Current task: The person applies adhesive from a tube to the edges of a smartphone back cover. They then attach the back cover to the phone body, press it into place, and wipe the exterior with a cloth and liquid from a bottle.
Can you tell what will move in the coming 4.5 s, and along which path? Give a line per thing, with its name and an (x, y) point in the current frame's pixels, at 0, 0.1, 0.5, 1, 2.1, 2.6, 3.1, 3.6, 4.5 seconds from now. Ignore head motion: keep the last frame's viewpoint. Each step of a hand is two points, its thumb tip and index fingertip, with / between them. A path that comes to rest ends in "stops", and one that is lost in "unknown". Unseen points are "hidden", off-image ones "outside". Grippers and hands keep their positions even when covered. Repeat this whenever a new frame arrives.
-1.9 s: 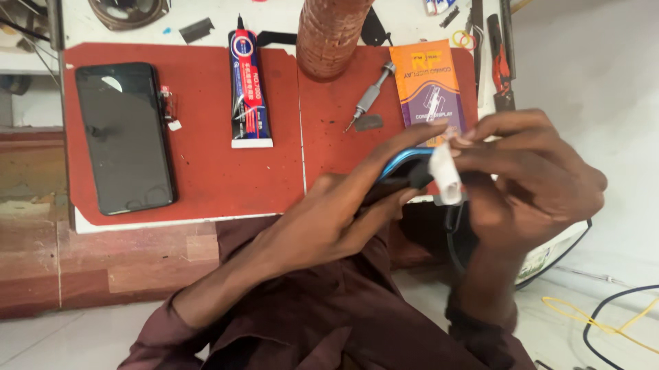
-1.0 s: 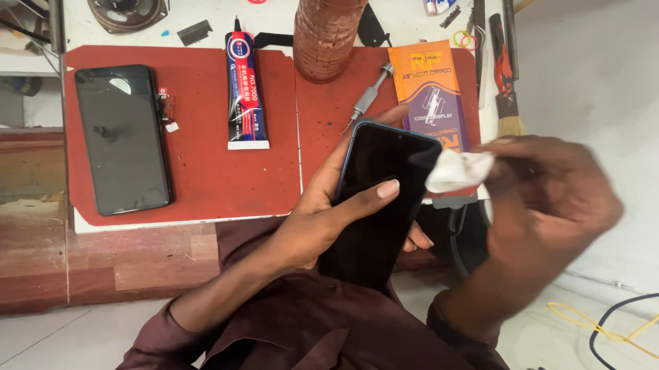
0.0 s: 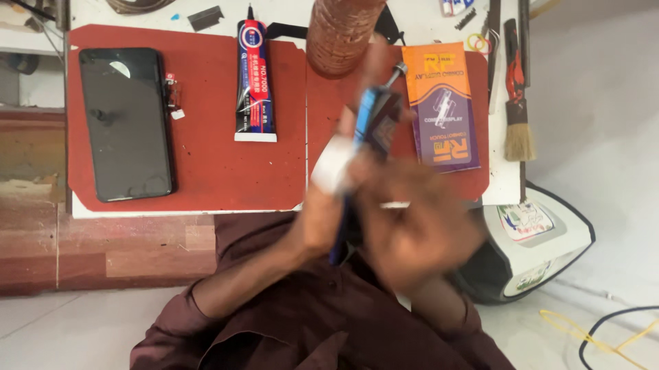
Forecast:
blue smartphone: (364, 154) (349, 154) (288, 123) (296, 122) (278, 138) (323, 144) (324, 137) (364, 170) (348, 138)
small white cloth: (334, 164) (323, 214) (297, 216) (309, 209) (313, 237) (320, 204) (351, 196) (349, 160) (330, 155)
left hand: (349, 130)/(395, 127) (315, 113)/(383, 123) (252, 96)/(309, 103) (256, 98)/(307, 91) (232, 105)/(239, 32) (282, 162)/(331, 97) (271, 86)/(337, 76) (313, 101)/(370, 67) (320, 107)/(363, 101)
right hand: (362, 174)/(375, 167) (333, 211)/(345, 197) (310, 204)/(323, 199) (321, 204)/(334, 189) (334, 219)/(334, 222) (341, 195)/(358, 184) (372, 181)/(367, 174) (368, 153)/(369, 142) (343, 162)/(353, 146)

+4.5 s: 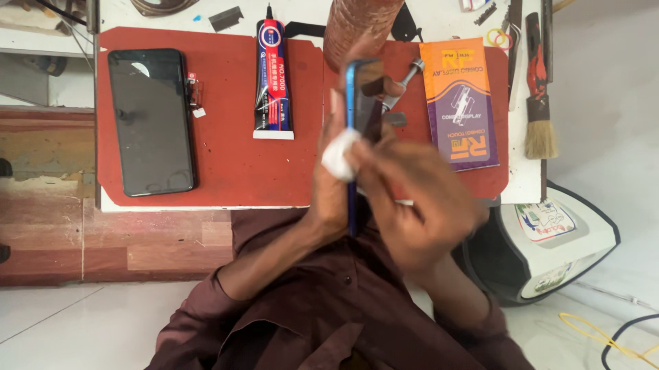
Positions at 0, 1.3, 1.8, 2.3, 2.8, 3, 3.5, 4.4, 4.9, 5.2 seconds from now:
blue smartphone: (358, 139) (404, 175) (365, 134) (407, 167) (398, 168) (409, 159) (399, 170) (386, 138) (375, 143) (369, 143)
small white cloth: (341, 154) (483, 115) (390, 200) (408, 174) (380, 155) (380, 187) (404, 132) (388, 222) (375, 239) (392, 218)
left hand: (332, 108)/(373, 103) (367, 138)/(406, 95) (319, 100)/(374, 67) (415, 116)/(406, 64) (397, 99)/(436, 125) (386, 105)/(449, 92) (405, 96)/(453, 78) (384, 86)/(383, 41) (373, 120)/(371, 59) (331, 93)/(380, 69)
right hand: (353, 162)/(363, 145) (493, 114)/(500, 110) (402, 197)/(415, 186) (412, 176)/(424, 171) (400, 170)/(398, 153) (390, 185)/(390, 177) (407, 162)/(404, 145) (388, 228)/(398, 219) (380, 239)/(397, 228) (397, 219)/(408, 208)

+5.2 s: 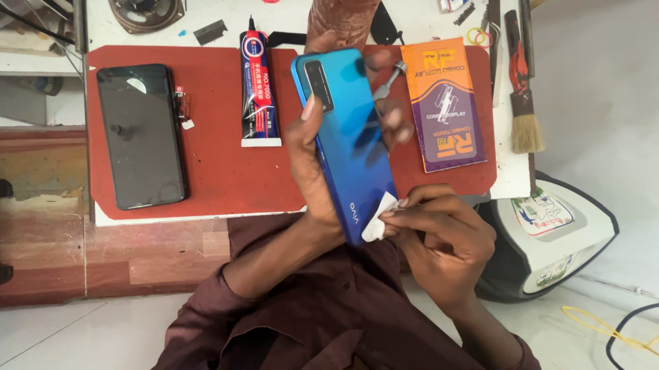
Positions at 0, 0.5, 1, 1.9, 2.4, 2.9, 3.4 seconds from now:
blue smartphone: (348, 146) (369, 144) (378, 189) (378, 208) (383, 211) (379, 200) (367, 208)
small white cloth: (379, 219) (335, 230) (416, 135) (514, 134) (460, 148) (430, 124) (391, 116)
left hand: (306, 100)/(355, 73) (331, 134)/(368, 52) (351, 166)/(405, 77) (350, 159)/(410, 99) (358, 177)/(410, 117) (355, 139)/(406, 95) (361, 137)/(403, 105)
right hand: (384, 219)/(393, 208) (352, 226)/(353, 217) (425, 131)/(444, 129) (537, 136)/(537, 129) (482, 167)/(495, 143) (423, 139)/(444, 131) (388, 159)/(382, 129)

